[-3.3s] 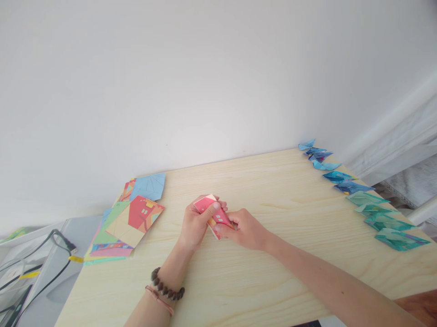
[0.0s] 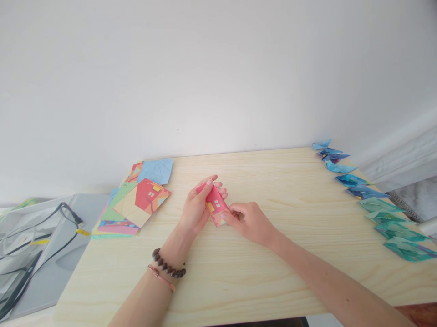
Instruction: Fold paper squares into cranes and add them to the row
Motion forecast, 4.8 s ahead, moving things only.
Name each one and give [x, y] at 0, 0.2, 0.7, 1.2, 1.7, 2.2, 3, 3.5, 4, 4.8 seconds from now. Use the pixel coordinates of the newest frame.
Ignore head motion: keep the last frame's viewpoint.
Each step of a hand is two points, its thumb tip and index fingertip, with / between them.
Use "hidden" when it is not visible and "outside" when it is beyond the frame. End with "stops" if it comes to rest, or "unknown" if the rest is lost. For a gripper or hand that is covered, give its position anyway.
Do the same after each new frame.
red patterned origami paper: [216, 204] [217, 204] [220, 206] [225, 211] [223, 216] [219, 219] stops
left hand: [213, 183]/[215, 177] [213, 183]/[215, 178] [215, 189]/[216, 188] [222, 194]/[221, 192] [224, 193]/[226, 194] [219, 197]/[224, 198] [213, 206]/[226, 200] [217, 209]/[223, 200] [217, 211]/[222, 199] [218, 219]/[222, 198]
right hand: [225, 214]/[235, 226] [226, 212]/[236, 225] [235, 211]/[247, 221] [238, 214]/[233, 201] [237, 227]/[230, 222] [234, 229]/[227, 227] [235, 230]/[228, 229] [235, 231]/[225, 226] [239, 233]/[227, 222] [241, 232]/[233, 229]

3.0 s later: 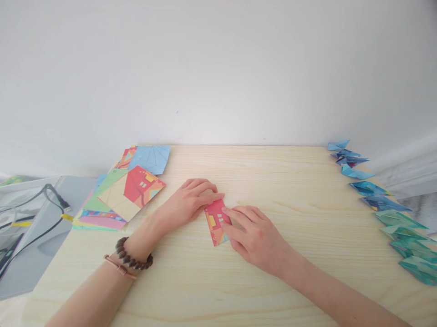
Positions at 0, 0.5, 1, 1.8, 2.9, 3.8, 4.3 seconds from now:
left hand: [211, 204]/[226, 198] [216, 208]/[222, 198] [216, 209]/[222, 196] [215, 218]/[222, 196] [215, 230]/[221, 194] [214, 240]/[232, 242] [212, 241]/[231, 246]
right hand: [234, 234]/[226, 231] [234, 234]/[223, 227] [239, 237]/[226, 223] [241, 235]/[232, 231] [235, 223]/[227, 212] [229, 212]/[228, 210] [227, 196]/[228, 196]

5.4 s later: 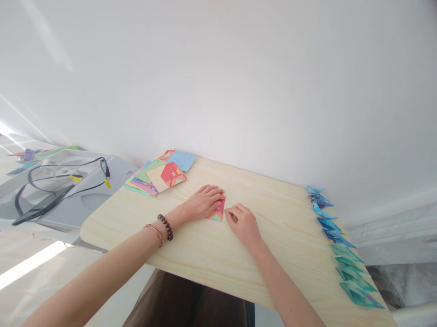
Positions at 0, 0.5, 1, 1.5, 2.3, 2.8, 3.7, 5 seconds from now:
left hand: [219, 204]/[225, 200] [223, 201]/[228, 198] [221, 200]/[227, 197] [221, 202]/[226, 196] [224, 202]/[221, 196] [221, 205]/[219, 193] [214, 195]/[214, 198] [215, 203]/[221, 202]
right hand: [230, 213]/[226, 215] [230, 209]/[228, 209] [229, 212]/[231, 220] [230, 218]/[233, 228] [226, 210]/[227, 202] [229, 205]/[229, 200] [228, 200]/[225, 202] [231, 203]/[234, 196]

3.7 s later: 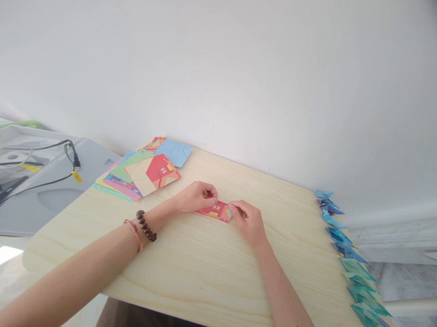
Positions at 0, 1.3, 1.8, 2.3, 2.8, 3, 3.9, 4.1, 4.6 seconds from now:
red patterned origami paper: [216, 210] [223, 217] [220, 216] [218, 216] stops
left hand: [216, 201]/[216, 204] [218, 212]/[224, 210] [215, 208]/[222, 208] [214, 207]/[223, 209] [216, 213]/[223, 209] stops
right hand: [233, 208]/[228, 210] [235, 211]/[239, 201] [237, 216]/[232, 215] [236, 222]/[227, 212] [238, 225]/[226, 213] [237, 225]/[226, 213] [237, 225]/[227, 212] [235, 221]/[231, 210] [235, 223]/[226, 212]

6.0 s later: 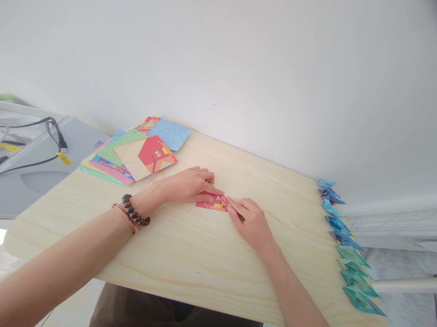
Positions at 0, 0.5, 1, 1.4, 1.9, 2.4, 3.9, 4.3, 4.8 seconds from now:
left hand: [214, 200]/[226, 196] [215, 200]/[221, 194] [215, 200]/[224, 194] [214, 198]/[221, 194] [213, 199]/[223, 193] [213, 199]/[224, 195] [214, 198]/[222, 194] [212, 197]/[221, 194] [227, 203]/[220, 194]

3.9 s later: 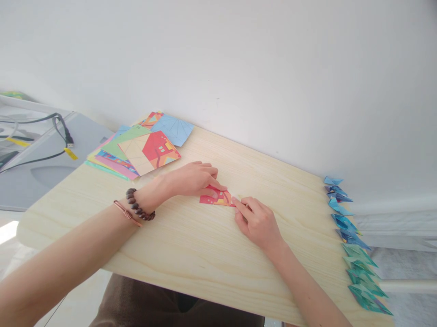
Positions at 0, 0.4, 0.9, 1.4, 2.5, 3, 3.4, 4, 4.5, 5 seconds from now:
red patterned origami paper: [216, 196] [217, 196] [216, 200] [211, 203] [215, 207] [210, 204] [214, 205] [209, 202] [211, 204] [222, 209]
left hand: [217, 194]/[226, 190] [216, 193]/[225, 190] [231, 199]/[223, 190] [225, 192]/[222, 193] [223, 194]/[225, 195] [221, 195]/[223, 201] [216, 193]/[223, 197] [221, 193]/[221, 198] [219, 195]/[220, 199] [217, 187]/[220, 193]
right hand: [241, 211]/[233, 201] [241, 212]/[234, 200] [236, 201]/[235, 200] [231, 198]/[230, 201] [237, 205]/[238, 209] [235, 203]/[234, 208] [239, 207]/[237, 209] [239, 204]/[238, 211] [236, 202]/[235, 209] [248, 204]/[249, 212]

